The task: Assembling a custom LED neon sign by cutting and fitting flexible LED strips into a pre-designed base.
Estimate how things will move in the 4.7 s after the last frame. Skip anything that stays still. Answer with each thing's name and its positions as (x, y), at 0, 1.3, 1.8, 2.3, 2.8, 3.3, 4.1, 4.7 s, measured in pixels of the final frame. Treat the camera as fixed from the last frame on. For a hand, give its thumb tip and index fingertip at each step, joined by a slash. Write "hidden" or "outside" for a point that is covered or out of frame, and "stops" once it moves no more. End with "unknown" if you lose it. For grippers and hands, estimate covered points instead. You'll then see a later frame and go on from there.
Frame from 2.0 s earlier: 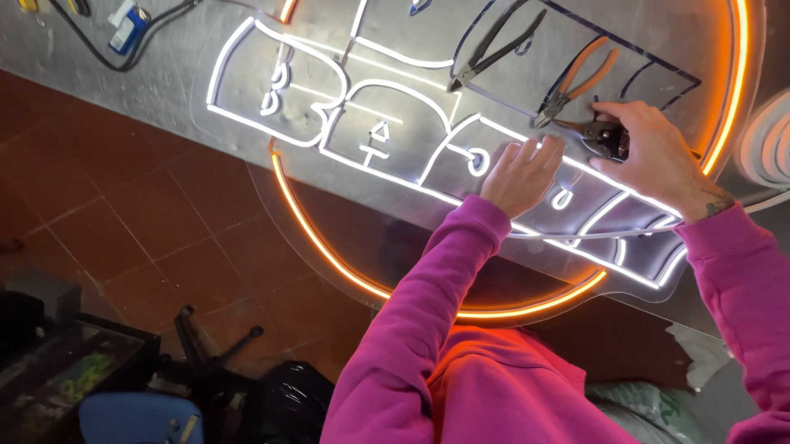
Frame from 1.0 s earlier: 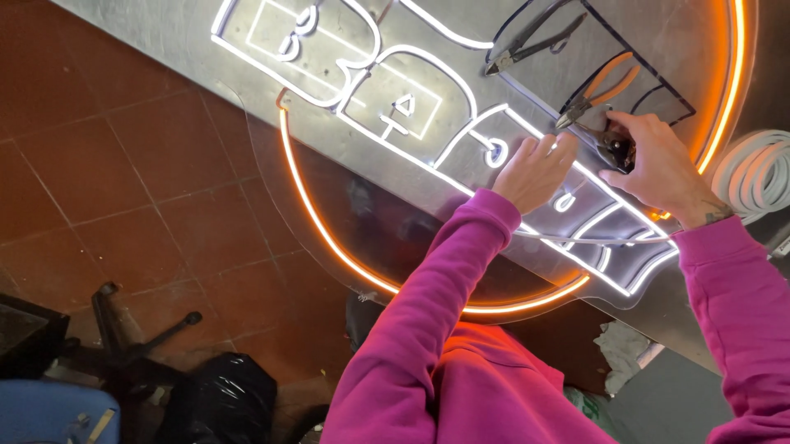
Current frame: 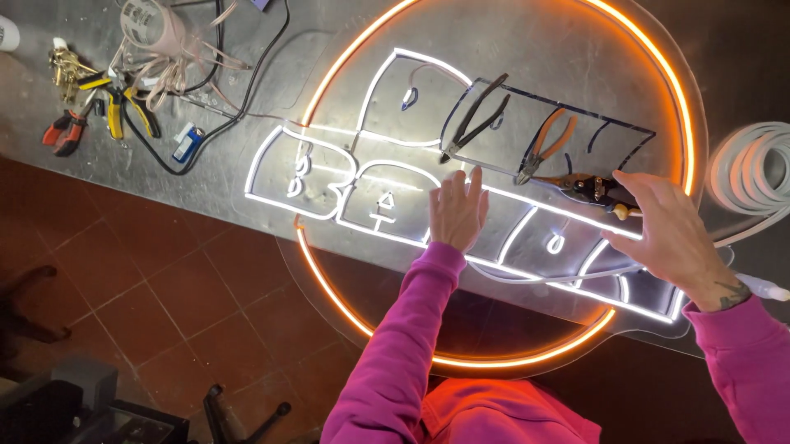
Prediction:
left hand: (484, 188)/(474, 166) (395, 60)/(403, 35) (397, 64)/(401, 38) (396, 61)/(400, 40) (392, 51)/(410, 41) (395, 59)/(403, 33) (404, 55)/(404, 37) (381, 132)/(375, 109)
right hand: (609, 237)/(619, 175) (528, 306)/(546, 255) (519, 305)/(538, 257) (516, 309)/(534, 262) (513, 313)/(530, 263) (514, 315)/(532, 265) (510, 342)/(531, 302) (516, 346)/(525, 311)

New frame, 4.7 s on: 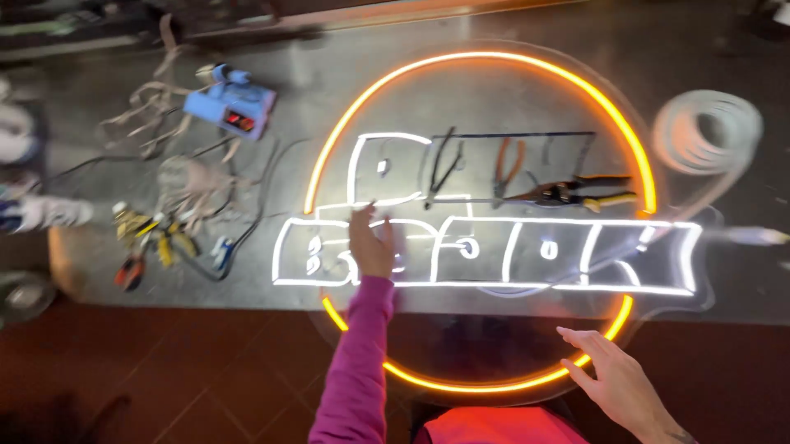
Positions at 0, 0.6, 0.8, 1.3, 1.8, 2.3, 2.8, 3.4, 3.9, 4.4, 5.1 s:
red and black needle-nose pliers: (132, 268) (132, 268) (132, 268) (138, 279) (145, 294) (399, 214) (470, 144) (441, 116) (445, 128) (435, 124) (419, 119)
left hand: (386, 220)/(376, 205) (185, 314)/(167, 308) (165, 273)/(143, 260) (140, 275)/(120, 261) (149, 293)/(106, 270) (369, 202)/(367, 177) (385, 155)/(386, 141) (388, 137)/(386, 131) (389, 133)/(385, 131) (387, 131)/(382, 129) (389, 133)/(387, 123)
right hand: (567, 369)/(562, 333) (476, 361)/(468, 335) (416, 392)/(414, 369) (381, 366)/(380, 342) (347, 332)/(350, 307) (420, 204)/(439, 179) (494, 116)/(496, 120) (436, 104)/(453, 98) (439, 125)/(461, 102) (433, 117)/(442, 106) (416, 100)/(429, 109)

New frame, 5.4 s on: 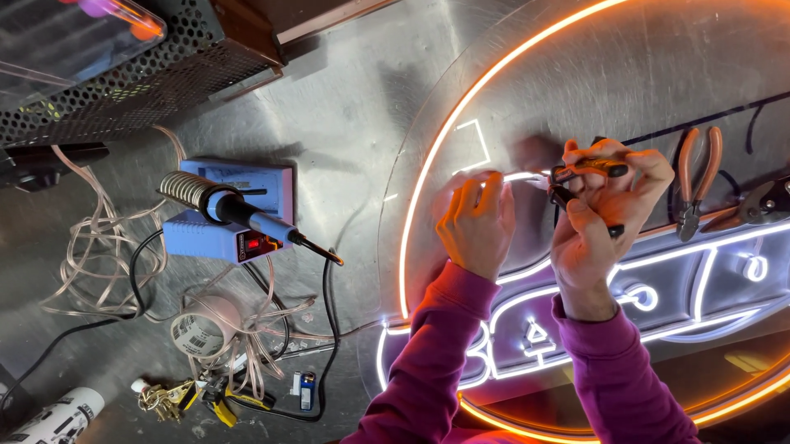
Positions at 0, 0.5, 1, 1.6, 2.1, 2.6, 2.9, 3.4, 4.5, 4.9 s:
red and black needle-nose pliers: (575, 187) (561, 209) (567, 211) (574, 209) (562, 216) (572, 211) (572, 213) (576, 212) (599, 206) (606, 202)
left hand: (502, 186)/(497, 174) (508, 181)/(502, 183) (512, 183)/(502, 176) (514, 182)/(501, 173) (524, 183)/(502, 185) (521, 180)/(498, 178) (519, 180)/(497, 178) (514, 180)/(498, 174) (508, 180)/(495, 179) (506, 180)/(490, 178)
right hand: (577, 207)/(632, 158) (547, 239)/(583, 190) (564, 239)/(592, 192) (564, 244)/(600, 178) (549, 244)/(574, 223) (565, 248)/(589, 191) (567, 245)/(592, 202) (571, 246)/(601, 203) (594, 236)/(628, 189) (603, 233)/(639, 183)

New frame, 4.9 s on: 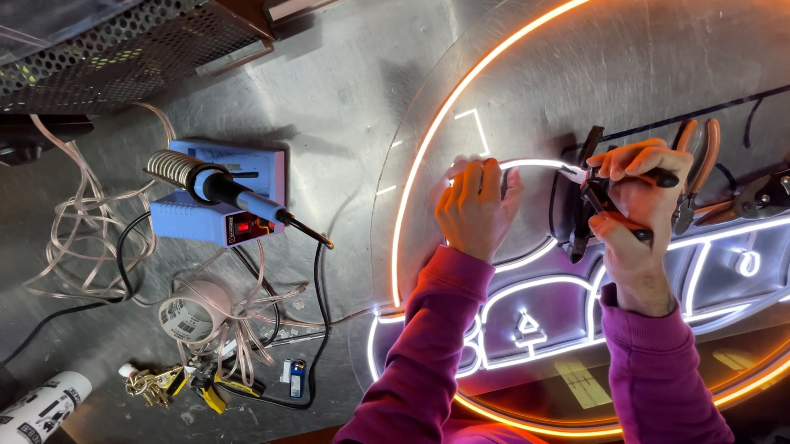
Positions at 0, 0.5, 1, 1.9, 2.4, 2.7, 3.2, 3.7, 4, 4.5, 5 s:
red and black needle-nose pliers: (610, 190) (609, 207) (543, 207) (515, 206) (521, 207) (517, 215) (515, 213) (517, 207) (522, 200) (521, 206) (520, 214)
left hand: (506, 168)/(491, 166) (509, 182)/(494, 162) (498, 217)/(462, 183) (496, 226)/(476, 200) (496, 227)/(477, 203) (497, 225)/(478, 204) (499, 226)/(478, 205) (499, 226)/(478, 201) stops
right hand: (605, 221)/(645, 170) (612, 239)/(653, 186) (545, 243)/(514, 159) (524, 227)/(515, 214) (526, 232)/(518, 217) (517, 225)/(515, 231) (518, 231)/(513, 225) (517, 215)/(517, 223) (529, 212)/(522, 216) (524, 216)/(522, 220) (521, 218)/(522, 233)

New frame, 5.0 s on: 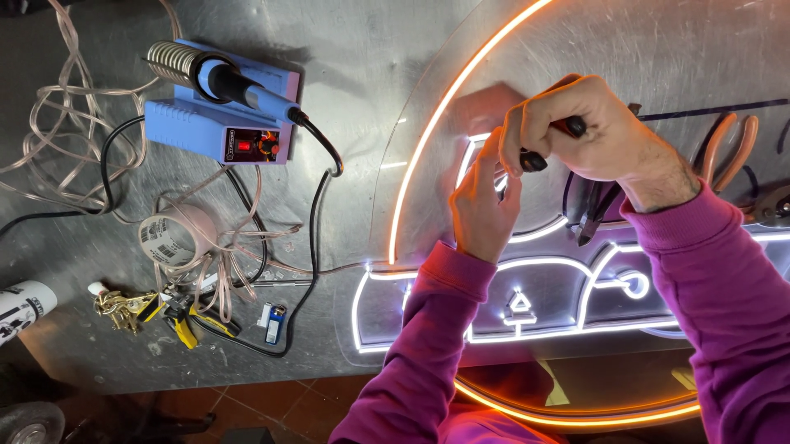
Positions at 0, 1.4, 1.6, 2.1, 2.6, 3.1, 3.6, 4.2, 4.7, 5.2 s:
red and black needle-nose pliers: (547, 144) (547, 140) (548, 138) (685, 105) (696, 197) (696, 197) (678, 143) (648, 132) (637, 144) (622, 147)
left hand: (514, 171)/(501, 134) (514, 173)/(505, 149) (514, 175)/(506, 143) (515, 171)/(523, 146) (507, 169)/(515, 145) (504, 171)/(512, 143) (504, 167)/(513, 142) (507, 159)/(517, 133) stops
right hand: (548, 147)/(550, 159) (544, 140)/(546, 151) (545, 141)/(547, 149) (649, 119)/(717, 73) (589, 174)/(567, 145) (582, 172)/(570, 131) outside/(775, 124) (648, 139)/(731, 71) (629, 176)/(689, 124) (619, 178)/(680, 119)

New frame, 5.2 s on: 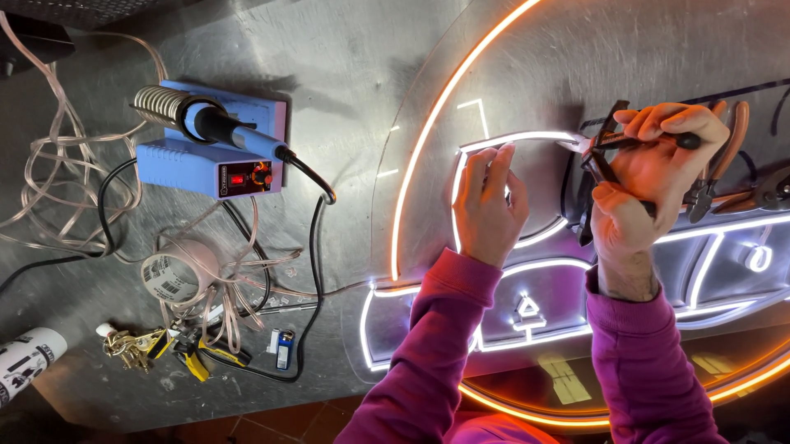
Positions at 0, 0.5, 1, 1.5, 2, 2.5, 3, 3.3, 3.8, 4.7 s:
red and black needle-nose pliers: (618, 157) (608, 162) (585, 163) (570, 183) (598, 182) (530, 188) (581, 178) (594, 177) (607, 178) (606, 176)
left hand: (506, 175)/(513, 149) (506, 176)/(512, 150) (508, 178)/(512, 148) (505, 178)/(511, 147) (505, 176)/(511, 149) (502, 180)/(507, 141) (506, 178)/(511, 141) (505, 176)/(510, 142) (519, 176)/(510, 143) (511, 204)/(502, 186)
right hand: (619, 189)/(674, 129) (607, 197)/(661, 148) (585, 198)/(632, 152) (568, 209)/(599, 178) (608, 208)/(638, 211) (530, 210)/(541, 237) (595, 210)/(617, 220) (613, 210)/(641, 216) (625, 202)/(651, 207) (624, 192)/(647, 199)

